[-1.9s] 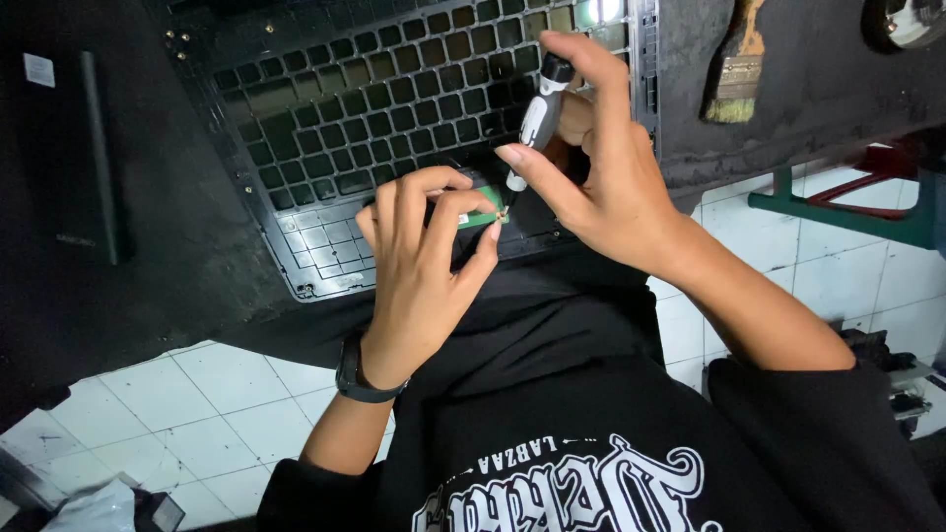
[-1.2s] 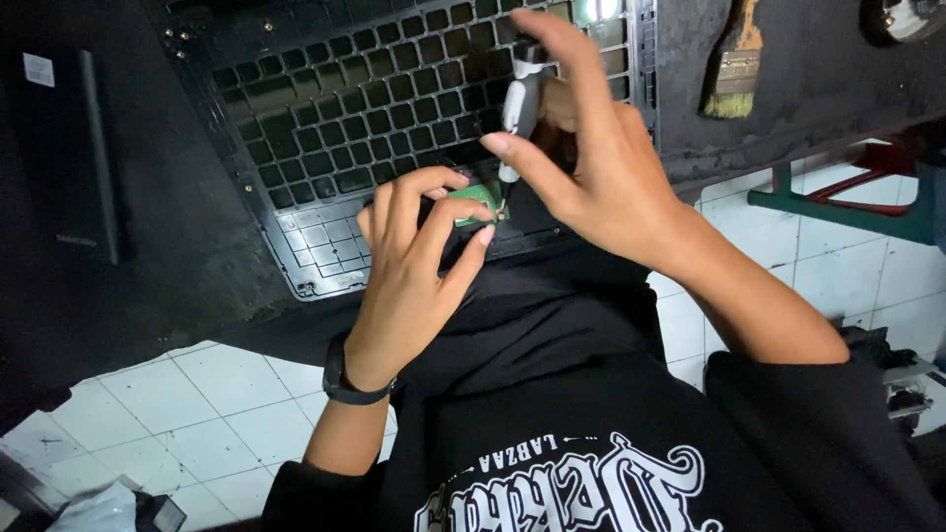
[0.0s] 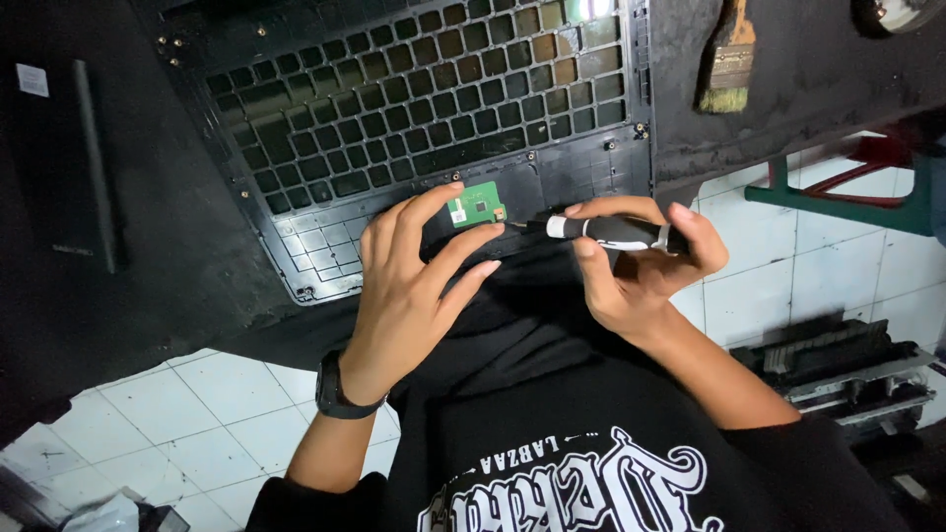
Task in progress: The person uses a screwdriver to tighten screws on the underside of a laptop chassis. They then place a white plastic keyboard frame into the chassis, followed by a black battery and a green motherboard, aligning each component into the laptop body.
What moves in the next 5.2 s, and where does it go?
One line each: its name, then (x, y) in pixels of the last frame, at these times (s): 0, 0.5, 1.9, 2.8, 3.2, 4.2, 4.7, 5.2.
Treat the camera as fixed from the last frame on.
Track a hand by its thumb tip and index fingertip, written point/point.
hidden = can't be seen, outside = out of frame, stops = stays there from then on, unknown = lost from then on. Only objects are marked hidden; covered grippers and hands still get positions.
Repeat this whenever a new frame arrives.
black and white screwdriver: (609, 232) (601, 237) (592, 241) (589, 241) (594, 252) (586, 241) stops
right hand: (584, 237)/(667, 221) (578, 238)/(658, 225) (573, 246)/(646, 242) (568, 241)/(643, 243) (571, 259)/(644, 259) (564, 244)/(635, 249) (565, 249)/(634, 252) (559, 249)/(630, 257)

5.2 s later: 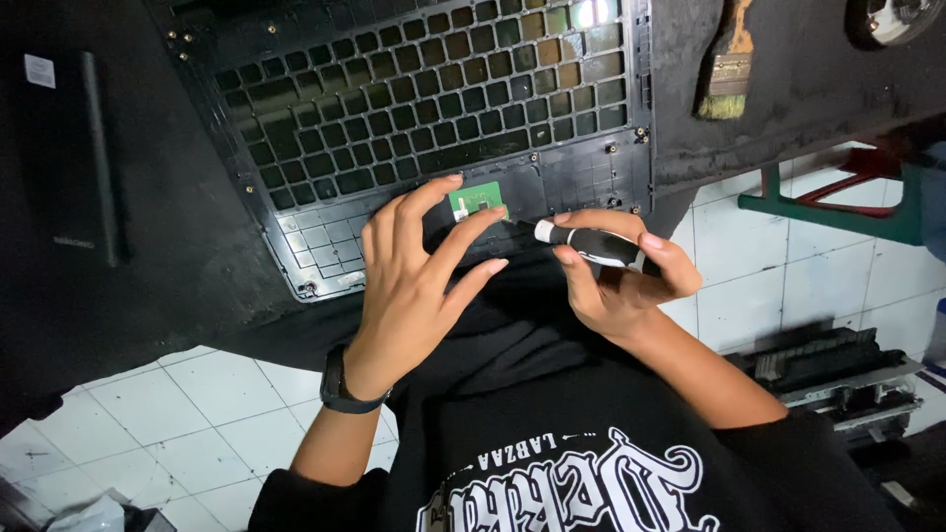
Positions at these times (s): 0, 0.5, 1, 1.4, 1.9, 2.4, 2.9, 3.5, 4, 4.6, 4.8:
black and white screwdriver: (588, 242) (595, 278) (583, 273) (574, 275) (581, 280) (609, 235) (587, 156) (588, 158) (588, 158) (601, 266) (584, 273)
right hand: (565, 246)/(635, 255) (559, 264)/(622, 271) (609, 275)/(558, 247) (553, 282)/(569, 256) (550, 276)/(627, 300) (584, 222)/(656, 222) (555, 168)/(628, 102) (554, 172)/(627, 105) (555, 170)/(628, 106) (567, 268)/(648, 270) (554, 274)/(630, 274)

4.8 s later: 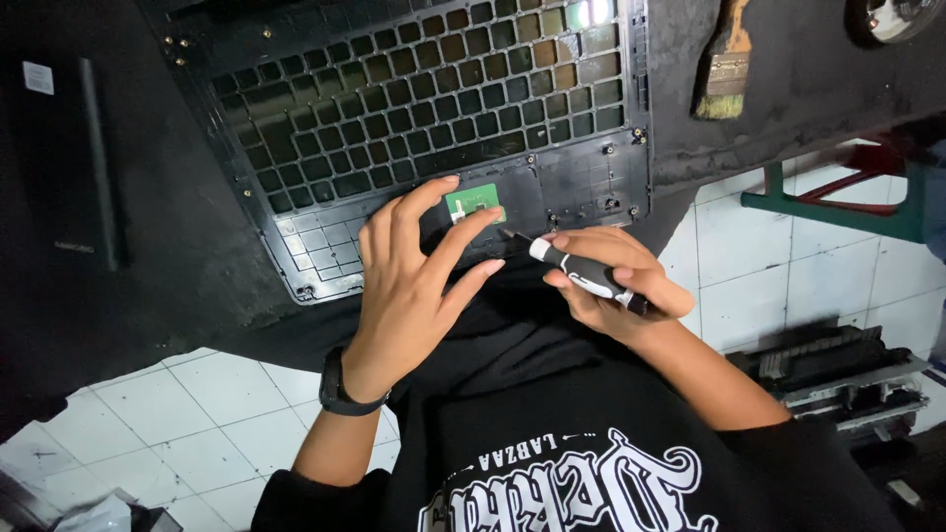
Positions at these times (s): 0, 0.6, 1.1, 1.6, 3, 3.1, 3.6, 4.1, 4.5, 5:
black and white screwdriver: (581, 273) (583, 273) (635, 269) (616, 312) (552, 280) (551, 278) (558, 279) (707, 299) (653, 267) (627, 251)
left hand: (495, 258)/(494, 211) (495, 258)/(494, 213) (498, 258)/(501, 215) (490, 287)/(509, 247) (719, 441)/(745, 428) (706, 433)/(694, 415) (719, 410)/(775, 431) (528, 426)/(531, 431) (343, 377)/(295, 381) (333, 357)/(289, 361)
right hand: (551, 274)/(626, 274) (545, 270)/(564, 254) (606, 268)/(690, 270) (600, 310)/(652, 310) (536, 278)/(563, 266) (534, 276)/(562, 265) (539, 278)/(572, 264) (674, 281)/(804, 319) (610, 255)/(723, 270) (590, 244)/(692, 269)

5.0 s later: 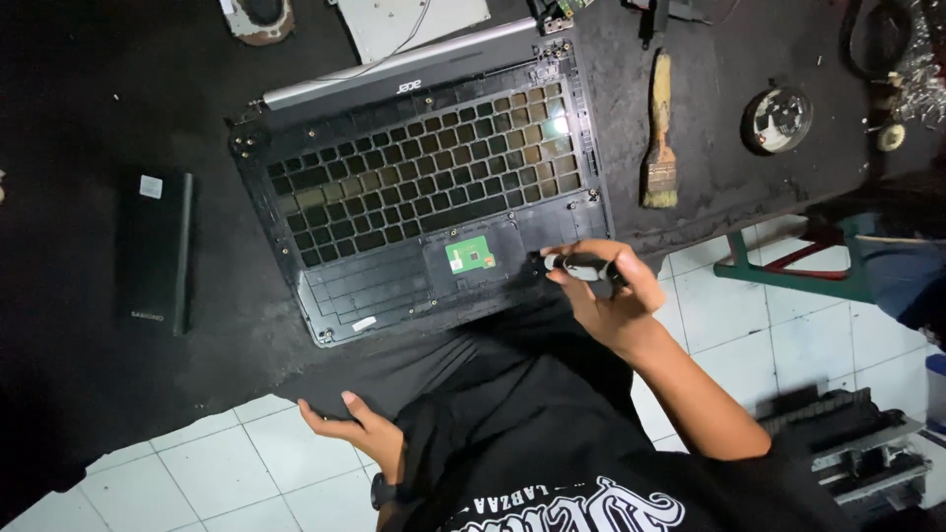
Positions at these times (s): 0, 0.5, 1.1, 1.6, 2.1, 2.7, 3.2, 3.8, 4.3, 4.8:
black and white screwdriver: (582, 266) (575, 261) (637, 258) (639, 248) (663, 257) (642, 206) (685, 182) (683, 193) (686, 21) outside
right hand: (558, 269)/(623, 267) (553, 268)/(615, 254) (608, 257)/(690, 257) (609, 251)/(685, 244) (632, 259)/(716, 253) (607, 207)/(687, 199) (648, 186)/(752, 159) (646, 194)/(741, 175) (633, 41)/outside (601, 8)/outside

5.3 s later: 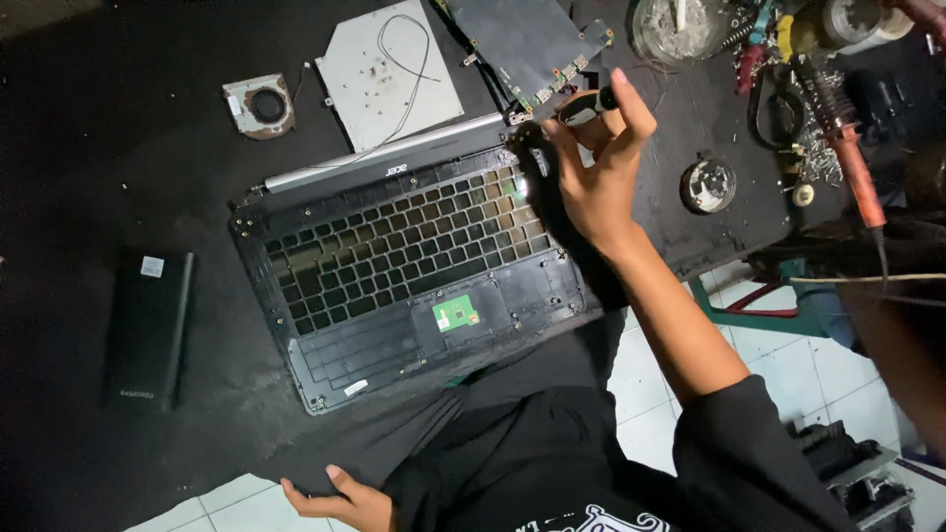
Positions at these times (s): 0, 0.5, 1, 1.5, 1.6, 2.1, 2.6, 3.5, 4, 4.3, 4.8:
black and white screwdriver: (579, 109) (582, 114) (580, 116) (573, 118) (564, 120) (459, 149) (429, 159) (280, 191) (277, 194) (215, 196) (199, 203)
left hand: (325, 465)/(284, 482) (323, 471)/(286, 484) (323, 468)/(284, 484) (323, 467)/(284, 483) (322, 468)/(284, 484) (322, 477)/(281, 488) (316, 482)/(277, 491) stops
right hand: (552, 124)/(615, 83) (554, 125)/(618, 89) (550, 127)/(616, 92) (544, 127)/(609, 97) (538, 128)/(599, 98) (433, 166)/(480, 111) (419, 173)/(440, 133) (282, 211)/(264, 151) (283, 209)/(258, 165) (223, 217)/(188, 161) (206, 219)/(167, 165)

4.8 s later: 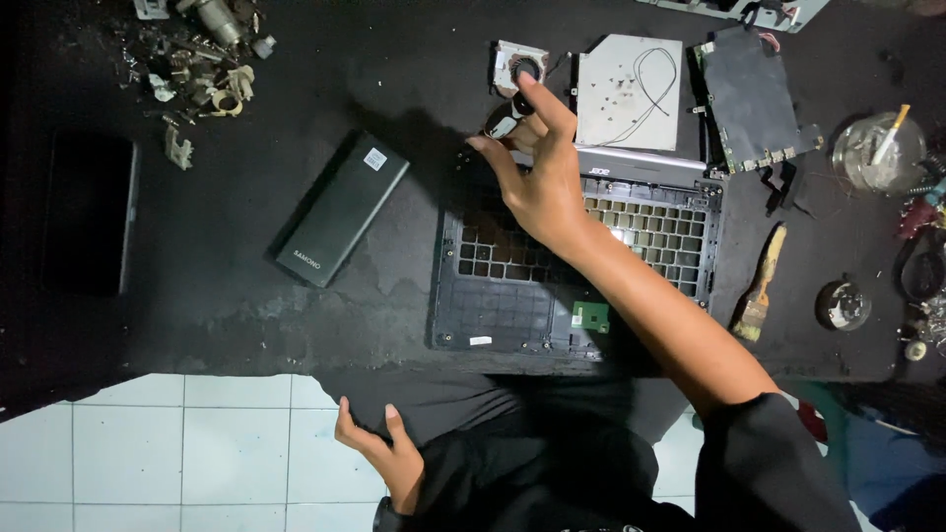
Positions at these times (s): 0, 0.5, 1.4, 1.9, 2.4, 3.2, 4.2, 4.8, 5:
black and white screwdriver: (504, 123) (494, 134) (473, 225) (472, 226) (467, 326) (572, 329) (617, 341) (670, 309) (676, 294)
right hand: (479, 138)/(528, 82) (471, 148)/(512, 96) (457, 246)/(477, 189) (458, 246)/(482, 192) (454, 348)/(472, 301) (546, 337)/(606, 292) (587, 343)/(657, 317) (633, 306)/(714, 307) (643, 290)/(721, 288)

